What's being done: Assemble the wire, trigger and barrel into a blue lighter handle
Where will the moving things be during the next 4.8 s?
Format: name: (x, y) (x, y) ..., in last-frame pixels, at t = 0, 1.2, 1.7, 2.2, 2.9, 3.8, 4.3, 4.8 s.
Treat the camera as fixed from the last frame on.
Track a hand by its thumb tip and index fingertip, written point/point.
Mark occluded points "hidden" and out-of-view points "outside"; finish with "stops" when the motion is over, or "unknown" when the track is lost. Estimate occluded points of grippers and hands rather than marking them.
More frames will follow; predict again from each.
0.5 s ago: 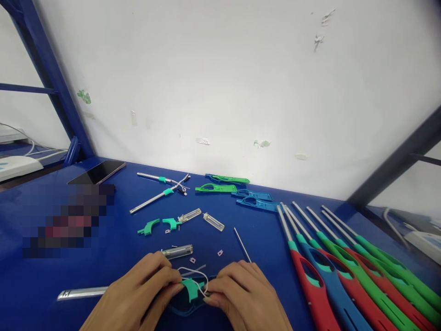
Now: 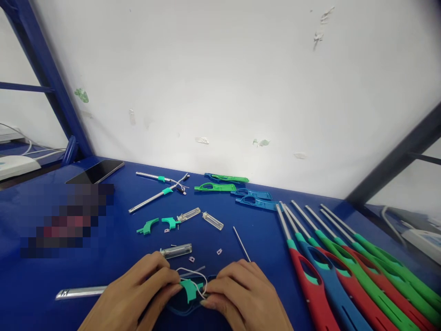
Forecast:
teal plastic trigger: (189, 290) hidden hidden (191, 290) (189, 293) (194, 282) stops
blue lighter handle shell: (195, 303) (199, 303) (200, 297) (203, 290) (205, 289) (201, 294) stops
metal barrel with teal collar: (88, 292) hidden hidden (84, 304) (83, 303) stops
right hand: (208, 295)/(203, 295) (210, 287)/(208, 290) (214, 283)/(210, 288) (211, 286)/(204, 292) (216, 295)/(208, 302) (212, 277)/(206, 280) (213, 278)/(206, 288) (213, 279)/(206, 289)

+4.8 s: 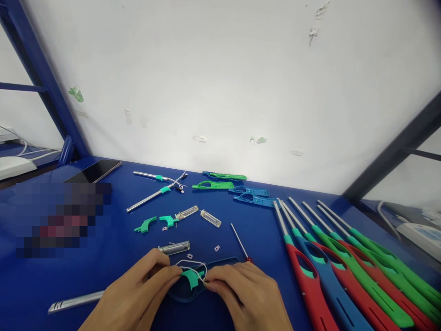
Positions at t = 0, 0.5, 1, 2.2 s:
left hand: (168, 278)/(178, 276) (157, 270)/(183, 275) (168, 280)/(179, 275) (180, 285)/(186, 268)
right hand: (210, 275)/(204, 285) (207, 274)/(202, 284) (207, 274)/(203, 286) (212, 253)/(204, 268)

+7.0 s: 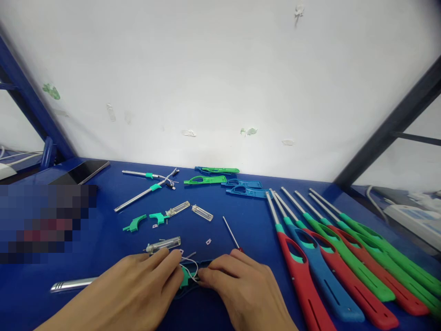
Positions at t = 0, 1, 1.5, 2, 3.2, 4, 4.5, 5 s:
blue lighter handle shell: (194, 283) (193, 283) (193, 283) (189, 283) (193, 287) (192, 296) stops
metal barrel with teal collar: hidden (75, 283) (74, 285) (134, 275) (78, 285) (75, 288) (55, 291) (66, 276)
white igniter wire: (191, 262) (189, 261) (189, 261) (181, 260) (184, 264) (183, 269) (177, 268) (177, 269)
right hand: (210, 262)/(197, 279) (200, 275)/(196, 272) (196, 279)/(192, 271) (209, 274)/(194, 272) (206, 254)/(193, 259) (209, 266)/(197, 277) (204, 263)/(195, 278) (220, 262)/(195, 278)

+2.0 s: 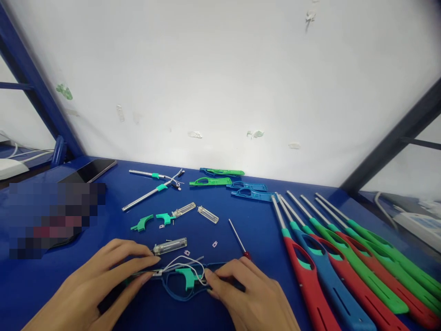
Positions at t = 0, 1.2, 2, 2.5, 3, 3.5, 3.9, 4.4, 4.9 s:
blue lighter handle shell: (196, 284) (199, 288) (198, 298) (197, 298) (196, 300) stops
metal barrel with teal collar: (141, 274) (88, 282) (86, 285) (67, 287) (78, 272) (83, 266) (95, 267) (99, 266) (101, 266)
white igniter wire: (187, 261) (190, 265) (189, 270) (184, 269) (184, 270) (184, 271) (187, 270) (190, 273) (190, 275)
left hand: (143, 275)/(151, 264) (171, 276)/(176, 256) (180, 271)/(184, 254) (178, 267)/(176, 256) (150, 274)/(156, 285) (154, 270)/(153, 292) (166, 272)/(170, 273) (191, 265)/(189, 258) (176, 270)/(179, 277)
right hand: (215, 276)/(200, 274) (212, 255)/(199, 260) (215, 268)/(204, 278) (211, 264)/(202, 280) (227, 264)/(202, 279) (226, 267)/(201, 278) (225, 270)/(205, 279) (217, 267)/(205, 283) (217, 270)/(204, 282)

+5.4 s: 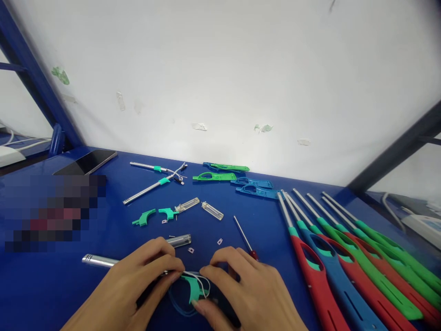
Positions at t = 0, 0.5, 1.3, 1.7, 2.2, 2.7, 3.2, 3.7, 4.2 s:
metal barrel with teal collar: (104, 261) (105, 263) (106, 264) (106, 265) (105, 266) (105, 268) (104, 270) stops
left hand: (177, 268)/(186, 269) (183, 270)/(188, 263) (160, 276)/(183, 266) (154, 281)/(177, 276) (154, 281)/(179, 275) (156, 278)/(182, 279) (152, 286)/(179, 283) (152, 285)/(179, 283) (189, 273)/(191, 255)
right hand: (193, 289)/(200, 277) (194, 290)/(199, 282) (196, 293)/(196, 280) (195, 289)/(197, 280) (196, 289)/(199, 288) (199, 292)/(201, 288) (201, 289)/(203, 290) (210, 281)/(200, 287) (212, 295)/(203, 285)

